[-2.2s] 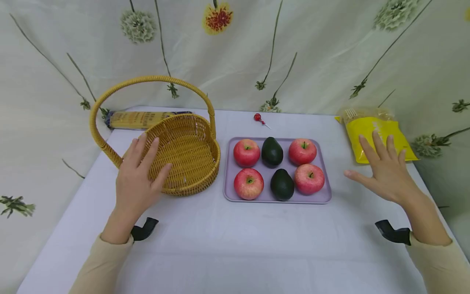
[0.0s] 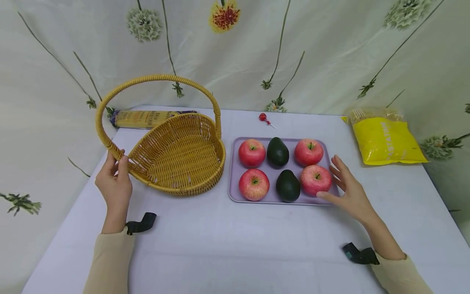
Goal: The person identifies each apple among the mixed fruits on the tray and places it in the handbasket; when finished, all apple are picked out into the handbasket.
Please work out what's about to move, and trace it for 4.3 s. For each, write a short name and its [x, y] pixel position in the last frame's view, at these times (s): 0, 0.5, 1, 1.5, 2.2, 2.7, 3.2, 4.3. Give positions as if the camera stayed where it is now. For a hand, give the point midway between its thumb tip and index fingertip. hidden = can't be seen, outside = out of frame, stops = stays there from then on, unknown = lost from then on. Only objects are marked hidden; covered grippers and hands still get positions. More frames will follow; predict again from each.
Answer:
red apple: [316, 180] [316, 180] [316, 180] [318, 180] [291, 162] [212, 136] [173, 133] [170, 139]
right hand: [315, 173] [310, 178] [308, 179] [311, 178] [282, 160] [204, 136] [164, 132] [162, 139]

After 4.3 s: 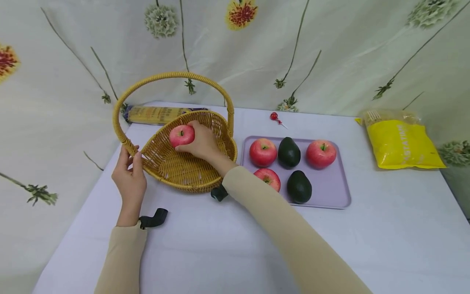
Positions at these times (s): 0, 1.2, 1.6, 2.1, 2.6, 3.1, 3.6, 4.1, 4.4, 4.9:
right hand: [174, 136] [168, 134] [180, 163] [255, 177] [319, 143] [340, 135] [326, 142] [317, 148] stops

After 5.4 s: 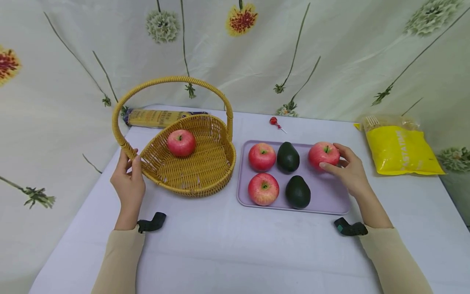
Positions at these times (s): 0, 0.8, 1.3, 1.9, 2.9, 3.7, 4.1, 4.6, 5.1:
red apple: [324, 157] [310, 151] [255, 152] [202, 142] [202, 135] stops
right hand: [318, 152] [305, 147] [250, 150] [194, 139] [195, 131] [195, 133] [195, 132] [186, 135] [192, 158]

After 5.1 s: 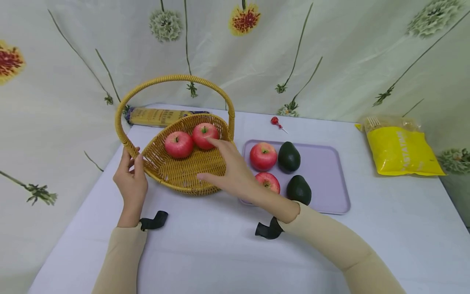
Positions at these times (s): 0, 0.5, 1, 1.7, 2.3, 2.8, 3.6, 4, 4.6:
red apple: [267, 185] [267, 185] [267, 185] [267, 185] [267, 185] [267, 185] [264, 190] [264, 190] [272, 171]
right hand: [194, 157] [232, 165] [262, 171] [263, 176] [257, 182] [254, 186] [254, 188] [254, 188] [265, 171]

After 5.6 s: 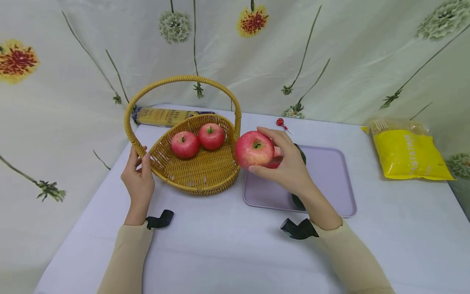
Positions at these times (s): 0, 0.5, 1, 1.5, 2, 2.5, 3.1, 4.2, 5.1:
red apple: [254, 151] [224, 146] [201, 155] [188, 159] [185, 163] [185, 169] stops
right hand: [244, 148] [213, 143] [189, 152] [176, 155] [173, 160] [174, 165] [175, 168] [198, 162] [259, 137]

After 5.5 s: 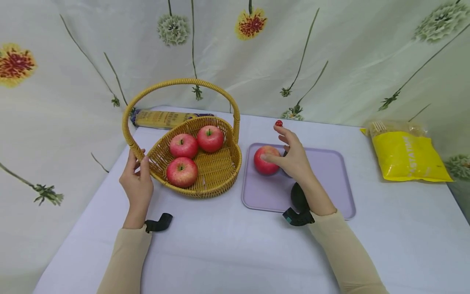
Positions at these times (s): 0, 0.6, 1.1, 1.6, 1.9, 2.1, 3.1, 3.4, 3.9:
red apple: [267, 160] [267, 160] [267, 160] [267, 160] [267, 160] [267, 160] [266, 159] [272, 152] [273, 147]
right hand: [259, 141] [257, 146] [255, 149] [255, 151] [255, 152] [255, 153] [256, 153] [261, 147] [262, 142]

